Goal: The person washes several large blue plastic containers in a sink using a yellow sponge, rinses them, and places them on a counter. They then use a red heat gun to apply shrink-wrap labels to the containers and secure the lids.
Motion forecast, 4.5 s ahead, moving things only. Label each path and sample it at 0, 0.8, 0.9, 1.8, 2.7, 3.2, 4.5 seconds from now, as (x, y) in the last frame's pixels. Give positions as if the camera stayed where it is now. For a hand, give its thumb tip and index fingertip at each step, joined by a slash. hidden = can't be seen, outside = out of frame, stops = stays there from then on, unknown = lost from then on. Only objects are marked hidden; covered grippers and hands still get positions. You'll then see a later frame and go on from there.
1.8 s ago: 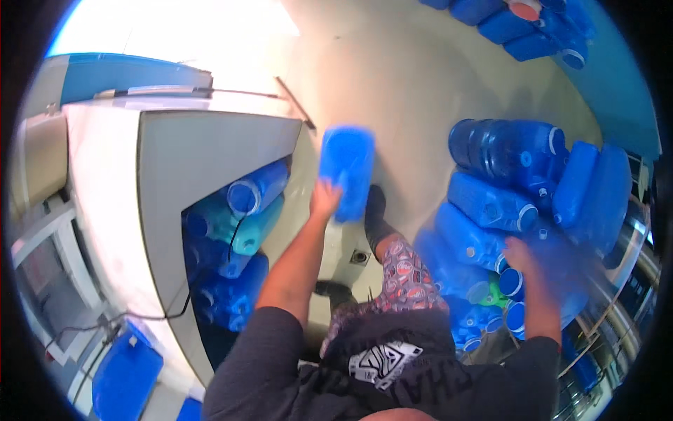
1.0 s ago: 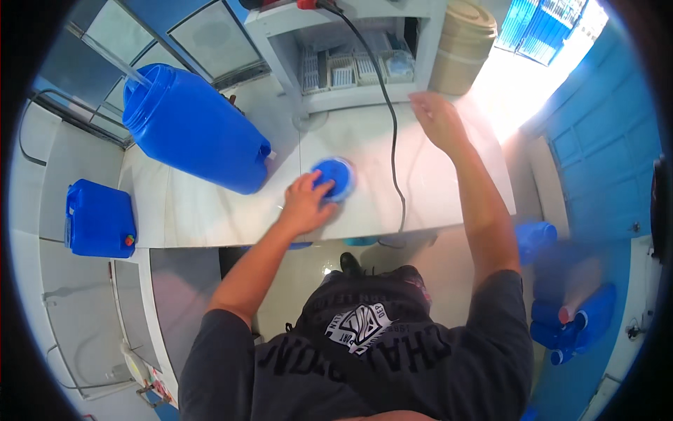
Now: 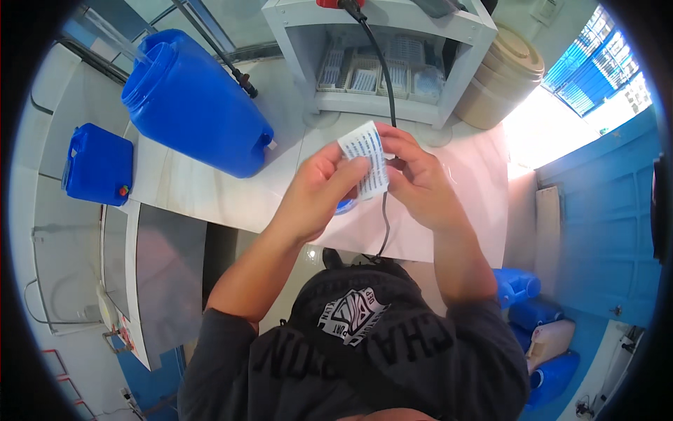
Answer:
printed shrink-wrap seal: (364, 160) (297, 153) (276, 155) (267, 144) (271, 143) (271, 147) (277, 145)
red heat gun: (342, 4) (342, 4) (342, 4) outside (469, 44) (403, 95) (333, 145)
left hand: (364, 160)/(373, 154) (292, 161)/(292, 158) (271, 158)/(276, 160) (274, 142)/(265, 150) (291, 155)/(274, 148) (283, 140)/(258, 143) (282, 160)/(273, 141)
right hand: (386, 163)/(378, 141) (303, 168)/(300, 153) (289, 166)/(296, 138) outside (481, 152)/(444, 70) (420, 157)/(401, 120) (359, 181)/(350, 164)

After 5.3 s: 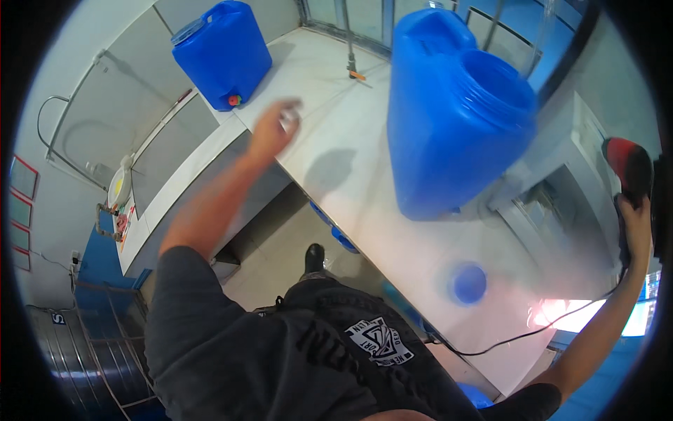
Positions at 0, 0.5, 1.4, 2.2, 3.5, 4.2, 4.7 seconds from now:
red heat gun: (629, 168) (613, 179) stops
blue container with red spigot: (223, 56) (223, 52) (242, 72) (247, 12) (307, 53) (297, 57) (297, 57)
dark blue round lid: (188, 32) (189, 36) (334, 98) (357, 100) (360, 62) (358, 177) (358, 177)
left hand: (294, 118)/(297, 103) (195, 39)/(180, 34) (294, 104)/(293, 84) (270, 62)/(278, 52) outside outside/(268, 6) (274, 174)/(278, 161)
right hand: (623, 195)/(626, 191) (561, 193)/(570, 173) (335, 83)/(333, 97) (342, 111)/(381, 81) (352, 66)/(367, 57) (463, 232)/(474, 229) (535, 213)/(539, 211)

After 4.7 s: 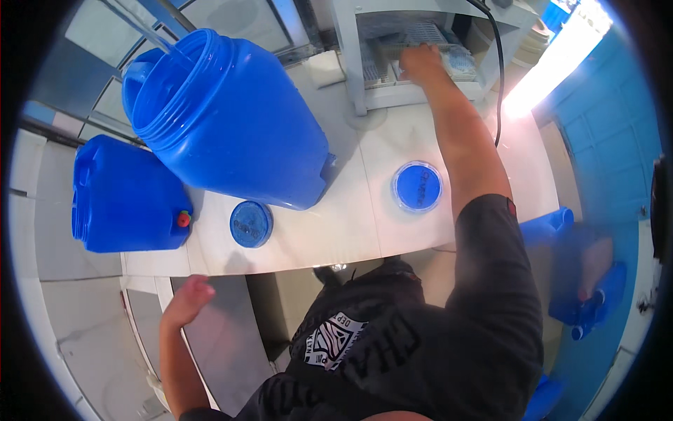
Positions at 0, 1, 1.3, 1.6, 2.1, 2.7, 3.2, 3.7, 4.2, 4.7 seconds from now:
red heat gun: outside outside outside outside outside (286, 207) (225, 197) (233, 196) (226, 192) (485, 239)
printed shrink-wrap seal: hidden (355, 216) (289, 231) (193, 236) (177, 237) (181, 230) (180, 227) (181, 226) (185, 220) (186, 218)
left hand: (208, 292)/(203, 279) (336, 189)/(336, 188) (295, 201)/(301, 198) (207, 225)/(203, 221) (188, 222)/(188, 227) (206, 209)/(187, 217) (202, 213)/(191, 216) (206, 217)/(191, 217) (206, 214)/(197, 216) (192, 207)/(205, 202)
right hand: (405, 70)/(407, 64) (377, 194)/(379, 193) (326, 201)/(332, 178) outside outside (278, 251)/(273, 223) (225, 237)/(229, 227) (230, 233)/(237, 224) (224, 230)/(230, 224) (440, 293)/(411, 230)

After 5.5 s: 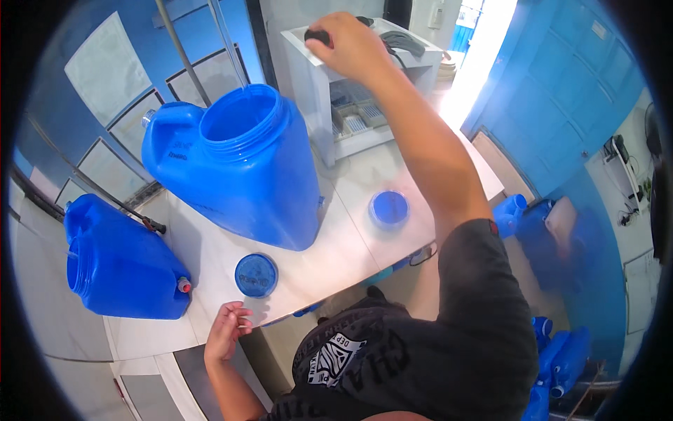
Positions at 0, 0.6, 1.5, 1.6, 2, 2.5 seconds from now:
red heat gun: (324, 37) (350, 30) stops
left hand: (232, 312)/(240, 304) (338, 310)/(336, 307) (461, 275)/(457, 263) (456, 272)/(452, 261) (451, 261)/(443, 258) (506, 221)/(499, 216)
right hand: (313, 47)/(319, 36) (442, 343)/(444, 340) (460, 361)/(457, 363) (454, 366)/(451, 367) (461, 374)/(457, 377) (537, 272)/(536, 274)

